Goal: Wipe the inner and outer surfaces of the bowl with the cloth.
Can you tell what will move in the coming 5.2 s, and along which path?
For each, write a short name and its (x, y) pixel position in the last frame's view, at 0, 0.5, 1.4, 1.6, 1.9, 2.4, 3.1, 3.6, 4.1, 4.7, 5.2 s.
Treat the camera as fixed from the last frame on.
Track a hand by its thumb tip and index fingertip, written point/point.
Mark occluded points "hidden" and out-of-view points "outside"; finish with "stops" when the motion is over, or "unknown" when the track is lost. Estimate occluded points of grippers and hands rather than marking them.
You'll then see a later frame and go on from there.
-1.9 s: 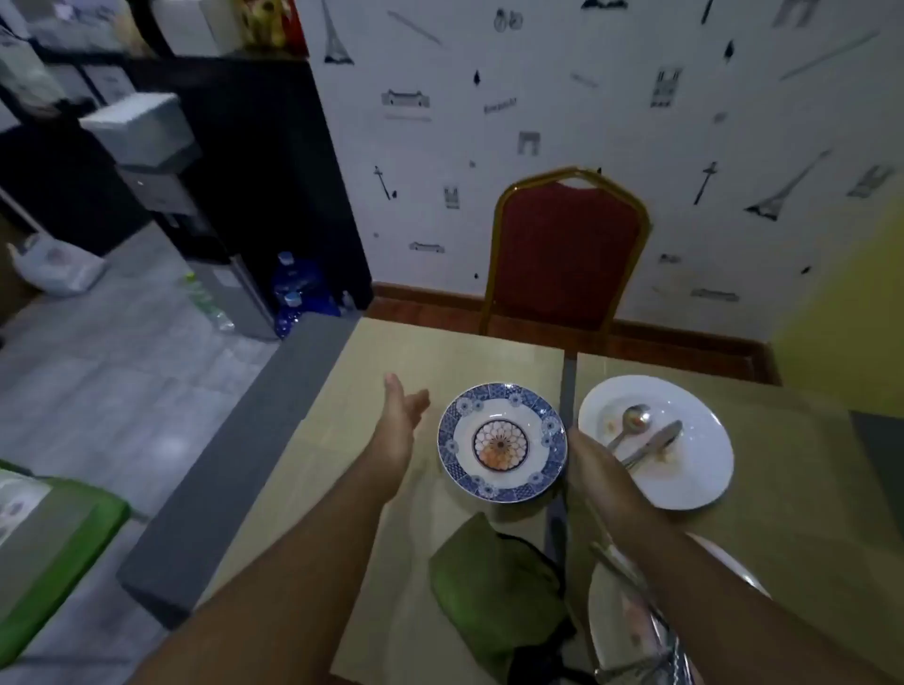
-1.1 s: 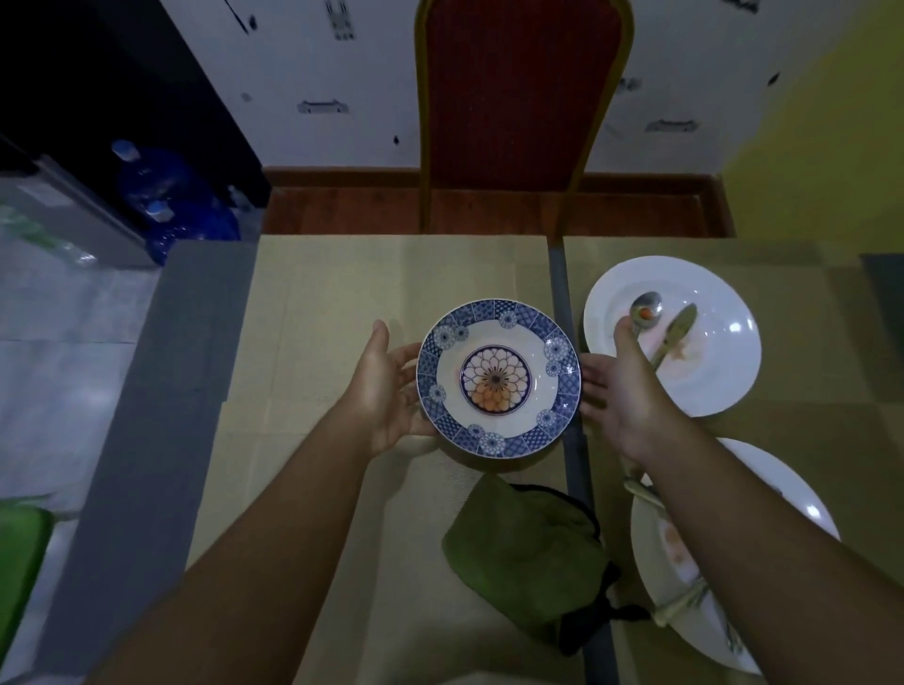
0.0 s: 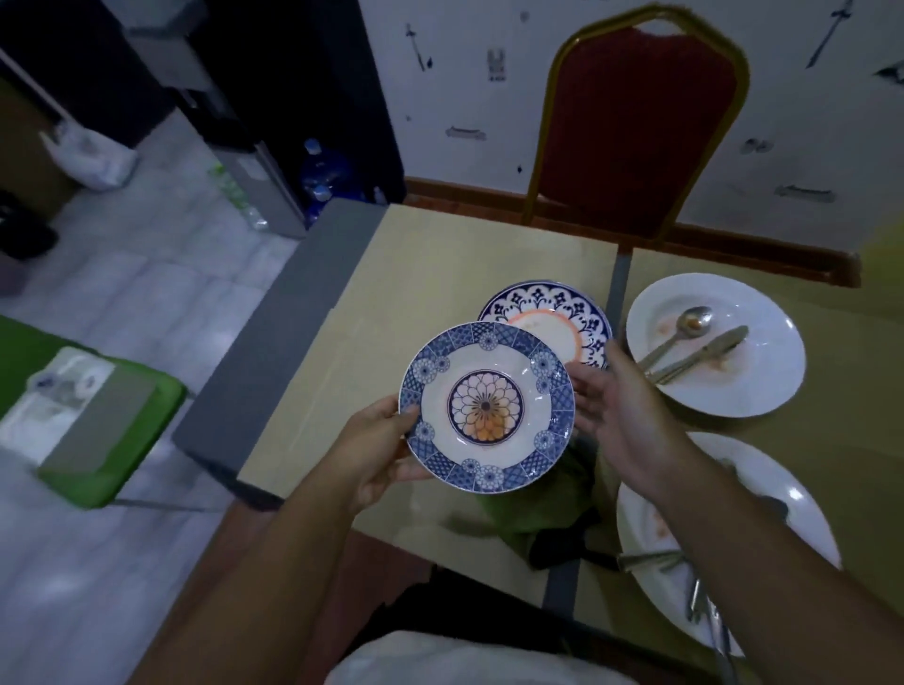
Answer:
blue floral bowl with flower medallion: (486, 407) (408, 418) (442, 431) (456, 446) (434, 434) (454, 449) (457, 452) (460, 461) (470, 469) (466, 467) (442, 436)
green cloth with black trim: (542, 506) (511, 474) (452, 446) (433, 452) (476, 431) (458, 470) (442, 417) (456, 433) (463, 455) (450, 430) (456, 487)
left hand: (419, 410)/(434, 401) (346, 432)/(362, 424) (378, 441)/(396, 432) (383, 444)/(404, 439) (372, 439)/(391, 432) (385, 447)/(404, 439) (382, 447)/(402, 441) (387, 450)/(407, 444) (396, 456)/(418, 449) (394, 458)/(414, 452) (378, 435)/(395, 431)
right hand: (601, 343)/(556, 370) (484, 526)/(502, 438) (450, 486)/(444, 431) (412, 489)/(428, 441) (483, 458)/(468, 426) (462, 496)/(448, 459) (431, 447)/(439, 395) (446, 503)/(444, 407) (472, 491)/(458, 440) (464, 465)/(454, 421) (453, 507)/(432, 448)

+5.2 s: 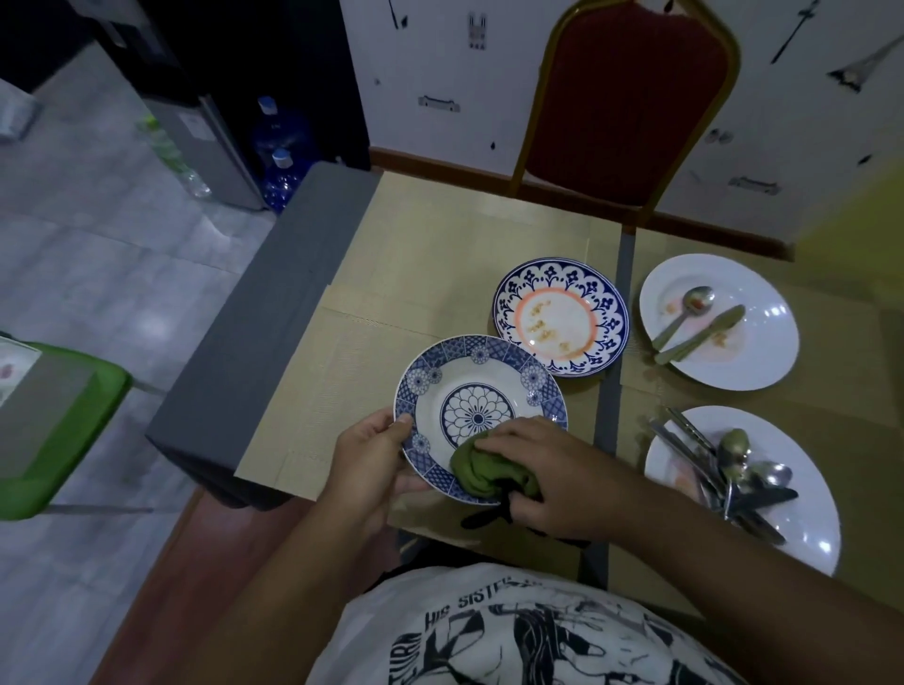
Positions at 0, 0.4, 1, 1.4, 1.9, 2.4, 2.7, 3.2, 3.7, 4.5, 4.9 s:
blue floral bowl with flower medallion: (479, 418) (486, 410) (471, 422) (471, 447) (476, 437) (457, 437) (459, 427) (436, 415) (408, 356) (383, 396) (350, 383)
green cloth with black trim: (490, 470) (489, 456) (537, 406) (542, 368) (461, 465) (482, 424) (463, 380) (476, 431) (490, 401) (472, 430) (461, 425)
left hand: (413, 419)/(430, 415) (419, 411)/(436, 411) (414, 391)/(436, 382) (422, 412)/(441, 417) (410, 419)/(434, 418) (385, 430)/(407, 422) (391, 425)/(416, 417) (367, 412)/(387, 406) (370, 391)/(398, 371) (350, 476)/(362, 449) (358, 465)/(355, 431)
right hand: (504, 491)/(475, 431) (522, 501)/(496, 444) (531, 439)/(501, 410) (536, 397)/(514, 360) (493, 505)/(456, 452) (505, 472)/(482, 415) (485, 414)/(469, 366) (497, 462)/(472, 412) (504, 429)/(486, 377) (492, 459)/(474, 413) (477, 455)/(461, 408)

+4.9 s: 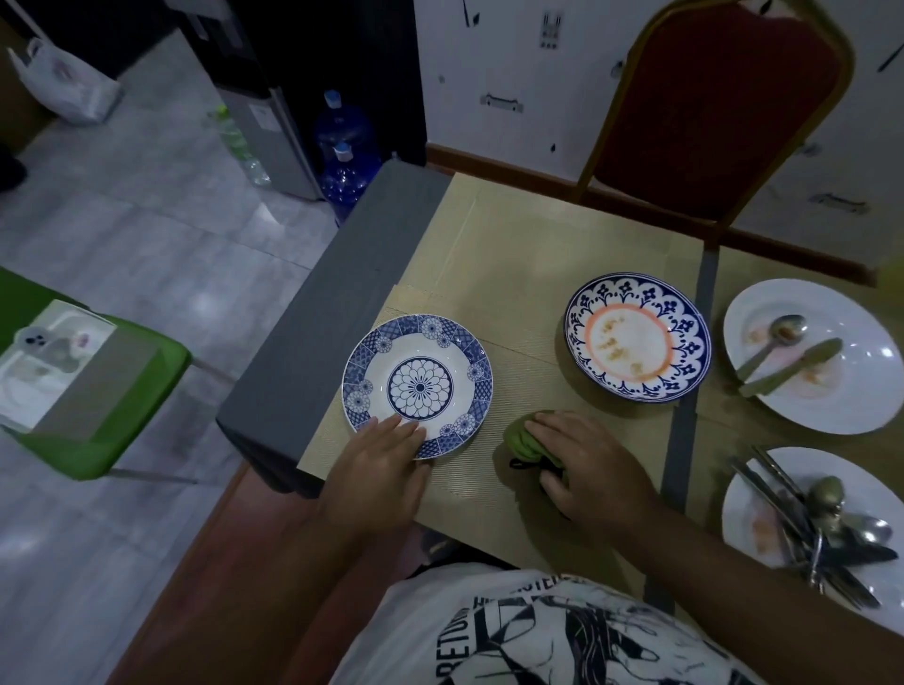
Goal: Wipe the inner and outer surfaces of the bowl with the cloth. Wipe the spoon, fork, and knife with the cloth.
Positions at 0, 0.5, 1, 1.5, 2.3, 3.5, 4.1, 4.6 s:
green cloth with black trim: (530, 442) (544, 443) (710, 472) outside outside (821, 542) (854, 509) (802, 475)
metal spoon: (821, 534) (821, 534) (821, 534) (821, 534) (825, 570) (749, 565) (719, 527) (694, 499)
left hand: (420, 472)/(418, 437) (473, 462)/(459, 417) (687, 472)/(666, 417) (833, 584)/(803, 565) (833, 599)/(828, 598) (774, 567)/(797, 575) (733, 543)/(746, 537) (700, 521)/(712, 514)
right hand: (545, 476)/(531, 425) (559, 479)/(547, 425) (722, 516)/(723, 452) outside outside (846, 598)/(820, 528) (862, 561)/(860, 494) (812, 522)/(807, 466)

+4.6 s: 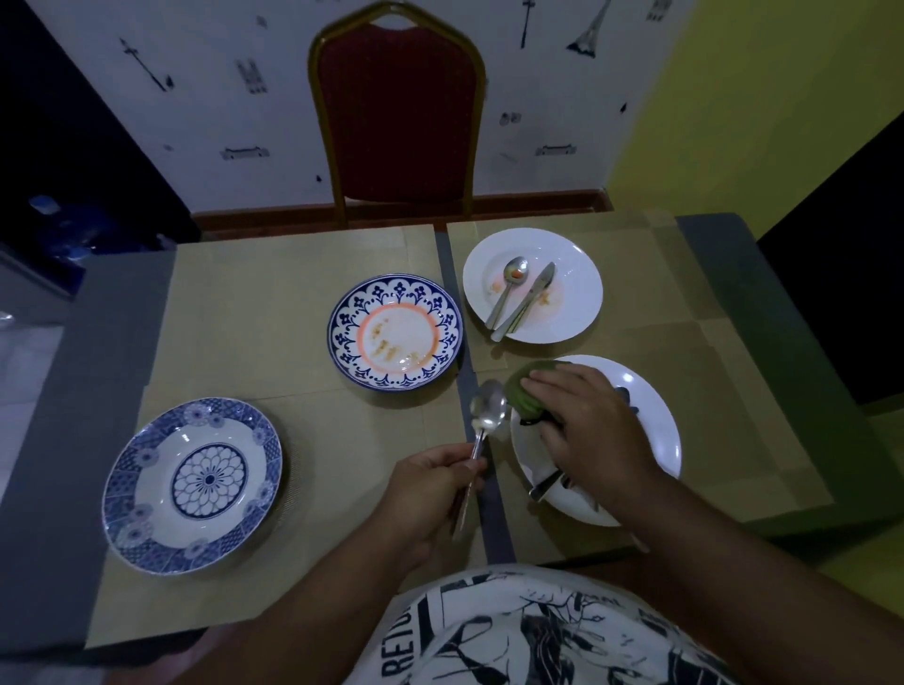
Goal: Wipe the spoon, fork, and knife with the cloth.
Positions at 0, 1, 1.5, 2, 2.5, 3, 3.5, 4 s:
green cloth with black trim: (530, 390) (499, 442) (509, 449) (606, 433) (639, 449) (645, 451) (591, 450) (528, 440)
metal spoon: (477, 449) (426, 465) stops
metal fork: (589, 416) (589, 416) (589, 416) (589, 416) (589, 416) (589, 416) (579, 471) (503, 488)
metal table knife: (607, 427) (607, 427) (607, 427) (604, 430) (601, 433) (590, 436) (615, 424) (615, 424)
left hand: (479, 468)/(487, 456) (442, 519)/(441, 457) (468, 513)/(459, 446) (559, 473)/(552, 439) (601, 460)/(584, 474) (601, 476)/(599, 483) (579, 494)/(582, 484) (496, 514)/(514, 503)
right hand: (551, 422)/(528, 381) (520, 478)/(497, 428) (526, 485)/(506, 433) (627, 471)/(612, 422) (654, 482)/(640, 434) (666, 482)/(648, 435) (619, 476)/(579, 439) (558, 462)/(522, 427)

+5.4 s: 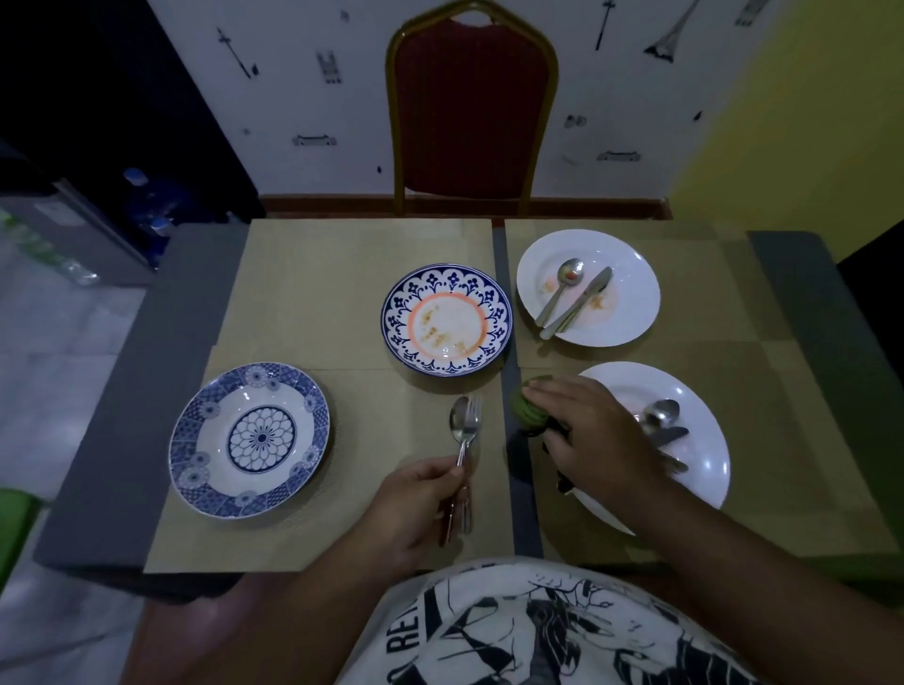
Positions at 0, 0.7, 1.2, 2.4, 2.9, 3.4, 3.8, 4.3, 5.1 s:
green cloth with black trim: (533, 407) (491, 437) (484, 453) (693, 461) (662, 457) (634, 434) (616, 428) (634, 408) (605, 397)
metal fork: (460, 460) (414, 469) (421, 450) stops
metal table knife: (665, 436) (665, 436) (665, 436) (619, 453) (605, 466) (586, 493) (572, 480) (582, 479) (544, 448)
left hand: (461, 477)/(474, 471) (417, 482)/(422, 469) (429, 495)/(428, 437) (625, 470)/(617, 447) (597, 476)/(603, 471) (573, 519)/(602, 512) (568, 482)/(583, 477) (556, 504)/(583, 501) (525, 482)/(532, 468)
right hand: (554, 431)/(529, 388) (513, 465)/(485, 421) (507, 482)/(476, 439) (717, 494)/(697, 442) (685, 490)/(665, 436) (656, 472)/(631, 425) (636, 465)/(615, 414) (656, 434)/(631, 400) (626, 425)/(607, 383)

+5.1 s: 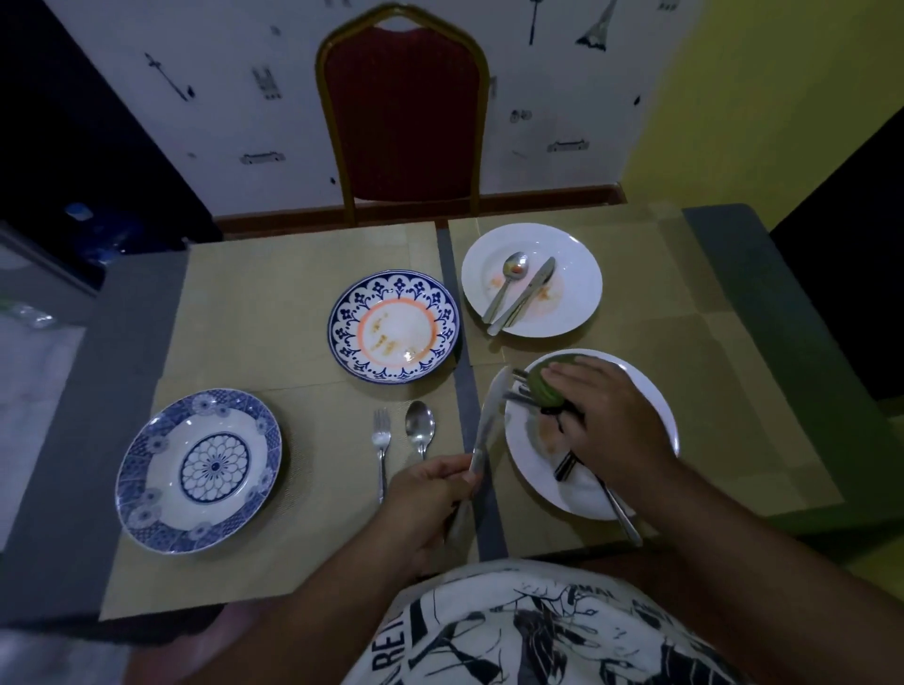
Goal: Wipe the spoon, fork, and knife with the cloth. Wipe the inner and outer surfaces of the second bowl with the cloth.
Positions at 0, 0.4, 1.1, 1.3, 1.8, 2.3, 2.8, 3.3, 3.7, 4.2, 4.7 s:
green cloth with black trim: (547, 387) (437, 433) (397, 447) (397, 449) (401, 443) (431, 404) (396, 320) (385, 325) (358, 352) (352, 426) (384, 435)
navy patterned bowl with orange-stained center: (394, 326) (394, 326) (394, 326) (394, 326) (394, 326) (394, 326) (394, 326) (391, 324) (385, 332) (412, 400) (384, 427)
metal table knife: (482, 445) (373, 474) (283, 482) (280, 472) (297, 453) stops
left hand: (475, 480)/(483, 465) (401, 497)/(406, 489) (338, 490)/(332, 479) (345, 512)/(349, 469) (346, 510)/(338, 459) (404, 449)/(388, 411) (359, 350)/(331, 316) (343, 332)/(352, 337) (327, 342)/(342, 341) (336, 428)/(357, 419) (302, 437)/(327, 433)
right hand: (569, 412)/(548, 372) (464, 464)/(429, 422) (425, 472)/(389, 435) (424, 474)/(388, 436) (429, 468)/(394, 431) (457, 424)/(428, 387) (417, 340)/(393, 305) (388, 351)/(381, 316) (371, 387)/(347, 350) (369, 443)/(336, 422) (400, 488)/(350, 377)

